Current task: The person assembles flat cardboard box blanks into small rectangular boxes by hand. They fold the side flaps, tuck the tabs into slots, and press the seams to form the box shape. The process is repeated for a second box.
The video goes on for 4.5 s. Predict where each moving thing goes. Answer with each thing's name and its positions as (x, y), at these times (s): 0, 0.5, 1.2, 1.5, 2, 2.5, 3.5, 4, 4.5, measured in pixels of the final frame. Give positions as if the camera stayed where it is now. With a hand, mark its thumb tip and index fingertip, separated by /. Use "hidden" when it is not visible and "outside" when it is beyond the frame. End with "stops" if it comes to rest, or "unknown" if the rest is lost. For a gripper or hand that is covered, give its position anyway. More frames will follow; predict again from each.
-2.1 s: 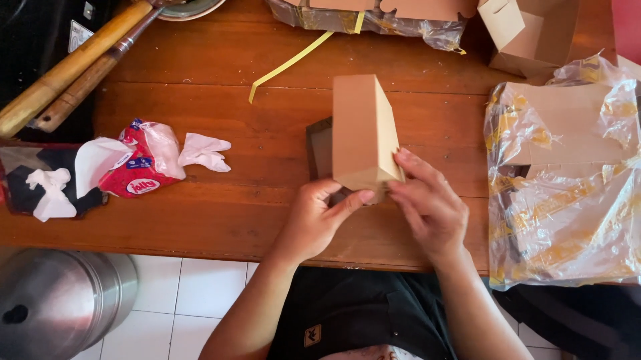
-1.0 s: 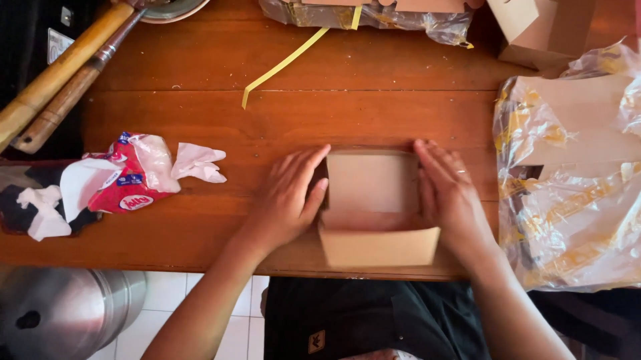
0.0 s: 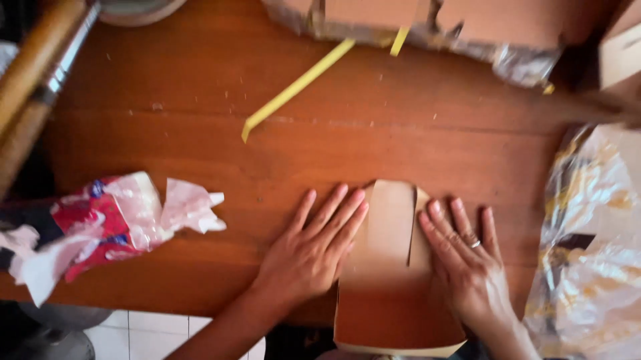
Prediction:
brown cardboard clamshell box: (391, 272) (391, 271) (393, 268) (391, 270) (390, 267) (435, 326) (437, 299) (434, 308) (427, 319)
left hand: (353, 242)/(366, 204) (352, 244)/(361, 204) (350, 238)/(367, 198) (358, 233)/(373, 187) (367, 228)/(368, 199) (363, 314)/(387, 322) outside/(357, 286) (382, 304)/(376, 290) (374, 329)/(356, 317)
right hand: (439, 247)/(425, 216) (441, 249)/(426, 217) (433, 237)/(424, 203) (425, 232)/(412, 189) (438, 218)/(453, 177) (481, 289)/(478, 287) (480, 288)/(488, 282) (485, 293)/(494, 292) (460, 327)/(470, 309)

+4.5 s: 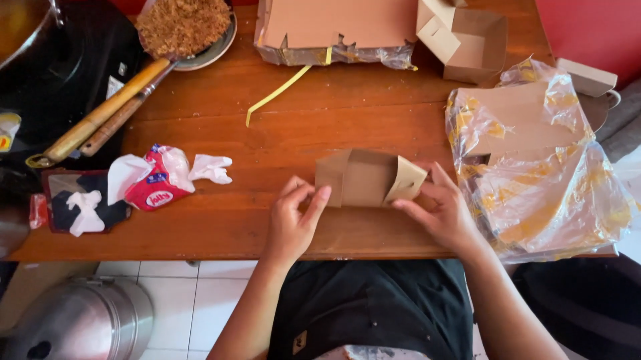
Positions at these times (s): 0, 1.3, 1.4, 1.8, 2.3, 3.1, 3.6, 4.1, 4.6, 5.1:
brown cardboard clamshell box: (369, 195) outside (458, 5) (464, 12) (435, 21) (361, 111) (352, 148) (341, 165) (346, 180) (349, 155)
brown cardboard clamshell box: (463, 38) (463, 38) (463, 38) (465, 59) (428, 39) hidden hidden hidden hidden hidden
left hand: (328, 192)/(320, 203) (458, 34)/(451, 47) (454, 35)/(445, 51) (449, 34)/(442, 43) (405, 55)/(384, 52) (358, 139)/(320, 104) (341, 139)/(332, 121) (330, 153)/(327, 133) (334, 149)/(339, 135) (303, 123)/(309, 121)
right hand: (396, 203)/(402, 191) (500, 1)/outside (486, 4)/outside (480, 25)/(479, 22) (477, 62)/(478, 50) (404, 125)/(416, 118) (380, 142)/(380, 136) (386, 147)/(384, 148) (393, 145)/(385, 144) (376, 166)/(378, 167)

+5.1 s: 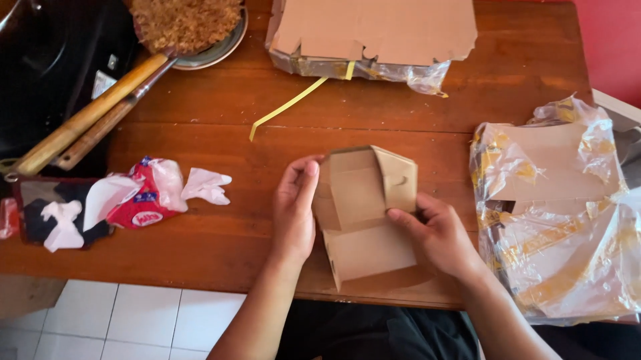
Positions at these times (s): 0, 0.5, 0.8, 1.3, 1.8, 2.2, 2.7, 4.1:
brown cardboard clamshell box: (369, 215) (491, 118) (532, 47) outside (522, 3) stops
flat cardboard box blank: (375, 26) (375, 26) (375, 26) (375, 26) (375, 26) (376, 5) (384, 28) (362, 167)
left hand: (315, 162)/(321, 156) (455, 158)/(428, 130) (503, 106)/(473, 73) (496, 42)/(462, 26) (462, 99)/(460, 92) (319, 66)/(319, 44) (322, 71)/(324, 75) (300, 198)/(277, 175)
right hand: (391, 212)/(393, 212) (502, 129)/(517, 130) (551, 74)/(583, 62) (515, 43)/(528, 26) (450, 61)/(452, 57) (407, 64)/(412, 58) (434, 75)/(437, 81) (343, 208)/(348, 172)

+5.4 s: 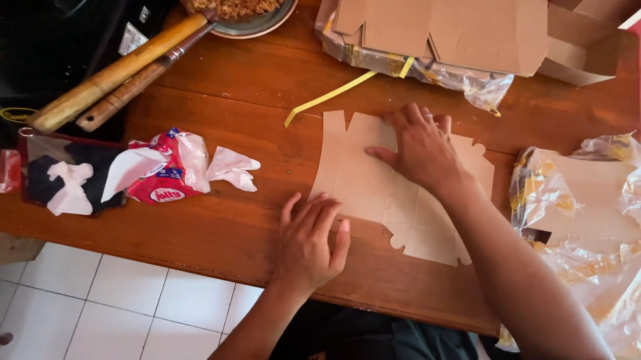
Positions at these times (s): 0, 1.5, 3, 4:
flat cardboard box blank: (401, 185) (414, 187) (405, 197) (403, 201)
crumpled white tissue: (232, 169) (232, 169) (230, 164) (228, 181)
left hand: (346, 225)/(344, 208) (361, 162)/(368, 137) (296, 183)/(294, 192) (308, 205)/(304, 197)
right hand: (372, 154)/(386, 121) (368, 176)/(372, 143) (345, 208)/(338, 176) (327, 207)/(324, 183)

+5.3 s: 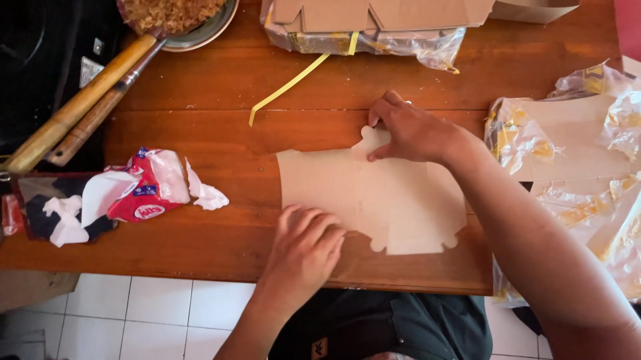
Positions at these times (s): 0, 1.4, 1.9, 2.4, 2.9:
left hand: (341, 233)/(344, 232) (385, 270)/(380, 251) (352, 234)/(358, 234) (337, 219)/(346, 223) (364, 234)/(362, 209)
right hand: (371, 161)/(375, 128) (359, 180)/(353, 151) (380, 256)/(374, 209) (370, 235)/(367, 220) (372, 221)/(398, 191)

